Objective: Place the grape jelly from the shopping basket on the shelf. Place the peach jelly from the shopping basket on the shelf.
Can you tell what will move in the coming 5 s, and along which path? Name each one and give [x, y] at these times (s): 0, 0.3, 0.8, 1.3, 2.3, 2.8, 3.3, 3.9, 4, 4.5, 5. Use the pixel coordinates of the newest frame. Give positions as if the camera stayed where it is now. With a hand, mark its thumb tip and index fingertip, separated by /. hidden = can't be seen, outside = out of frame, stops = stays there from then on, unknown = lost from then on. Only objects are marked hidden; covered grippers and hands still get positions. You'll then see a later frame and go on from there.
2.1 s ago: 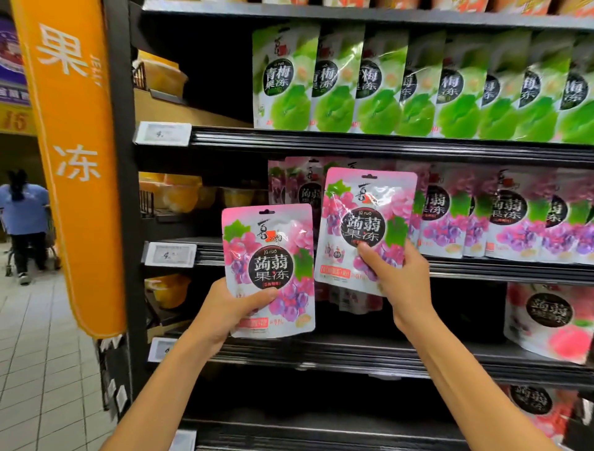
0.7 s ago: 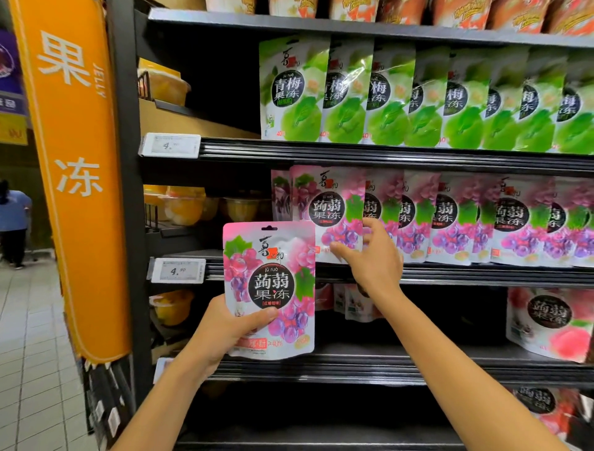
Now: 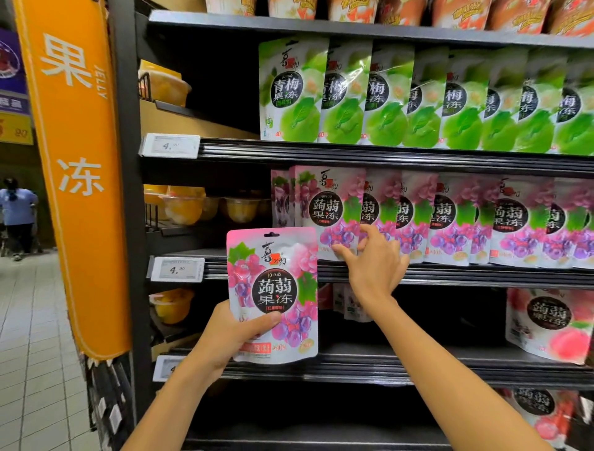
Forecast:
grape jelly pouch: [273, 294] [280, 290] [285, 273] [303, 219] [290, 209] stops
left hand: [283, 320]/[275, 296] [292, 317]/[282, 294] [296, 296]/[288, 278] [267, 236]/[254, 231] [308, 276]/[303, 241] [296, 357]/[306, 348] outside outside outside outside outside
right hand: [335, 240]/[362, 225] [333, 240]/[357, 228] [312, 265]/[315, 276] [324, 238]/[335, 223] [320, 242]/[324, 236] [356, 335]/[353, 331] outside outside outside outside outside

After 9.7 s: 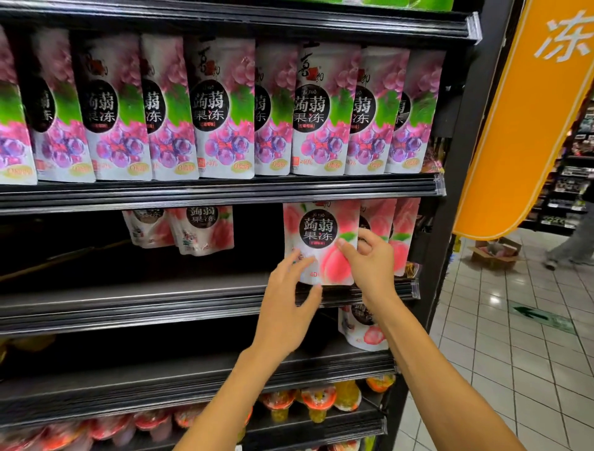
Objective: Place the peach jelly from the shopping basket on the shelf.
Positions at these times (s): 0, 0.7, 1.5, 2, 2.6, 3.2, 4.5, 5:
peach jelly pouch: hidden hidden hidden outside outside outside outside [180, 380]
peach jelly pouch: outside outside outside outside outside outside [53, 446] [117, 364]
left hand: [319, 284]/[317, 256] [328, 300]/[320, 264] [246, 395]/[256, 383] outside outside outside outside/[51, 440] [90, 411]/[108, 362]
right hand: [338, 240]/[339, 236] [348, 260]/[349, 262] [299, 385]/[296, 379] outside outside outside outside [218, 390]/[251, 349]

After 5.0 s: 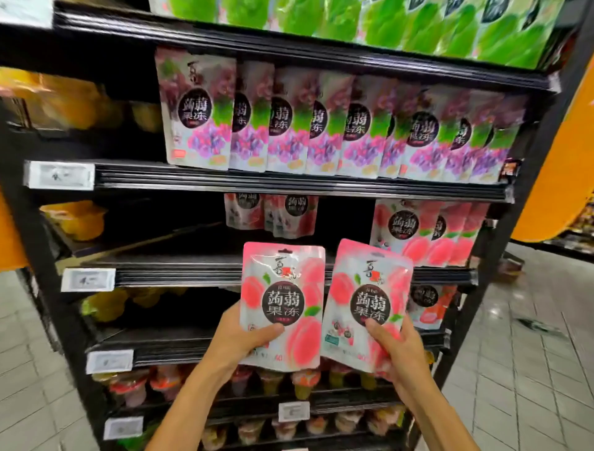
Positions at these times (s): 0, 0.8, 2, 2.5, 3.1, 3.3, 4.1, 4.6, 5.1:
peach jelly pouch: [368, 308] [385, 245] [382, 227] stops
peach jelly pouch: [282, 306] [324, 280] [327, 275] [331, 271] [338, 231] [337, 232] [345, 227] stops
left hand: [284, 331]/[274, 304] [331, 298]/[319, 280] [336, 291]/[323, 273] [338, 285]/[325, 273] [343, 261]/[334, 234] [344, 269]/[338, 239] [346, 270]/[346, 245] [291, 326]/[299, 319] outside
right hand: [366, 326]/[374, 305] [380, 255]/[388, 251] [367, 254]/[391, 242] [359, 261]/[356, 266] [348, 231]/[353, 229] [347, 231]/[354, 231] [358, 254]/[370, 240] [334, 311]/[332, 307] outside

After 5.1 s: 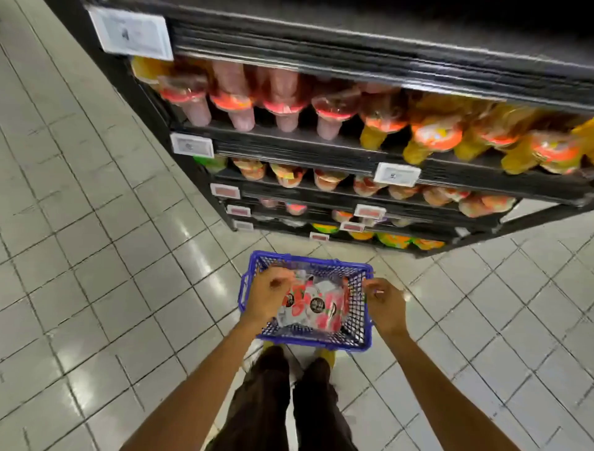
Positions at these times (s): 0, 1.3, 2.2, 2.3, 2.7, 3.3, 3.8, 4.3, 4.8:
peach jelly pouch: hidden [335, 304] [422, 201] [458, 161] hidden hidden hidden hidden hidden
peach jelly pouch: hidden [317, 308] [307, 186] [295, 147] outside hidden outside outside outside
left hand: [288, 286]/[293, 283] [317, 310]/[307, 312] [307, 197]/[285, 184] [282, 160]/[273, 142] outside unknown
right hand: [365, 292]/[363, 292] [328, 310]/[332, 307] [370, 253]/[375, 227] [381, 229]/[387, 197] [505, 23]/outside unknown

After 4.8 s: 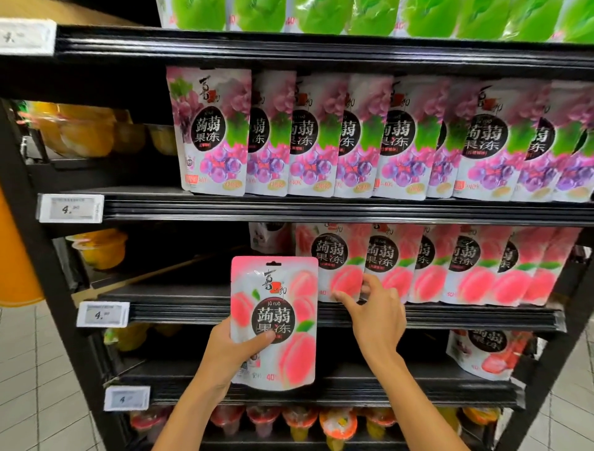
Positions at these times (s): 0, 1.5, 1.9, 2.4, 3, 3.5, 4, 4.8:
peach jelly pouch: [274, 322] [285, 258] [285, 258] hidden hidden hidden hidden hidden
left hand: [275, 339]/[266, 319] [298, 308]/[293, 272] [289, 309]/[289, 283] outside outside outside outside outside
right hand: [333, 287]/[354, 280] [310, 287]/[312, 275] [317, 291]/[325, 283] outside outside outside outside outside

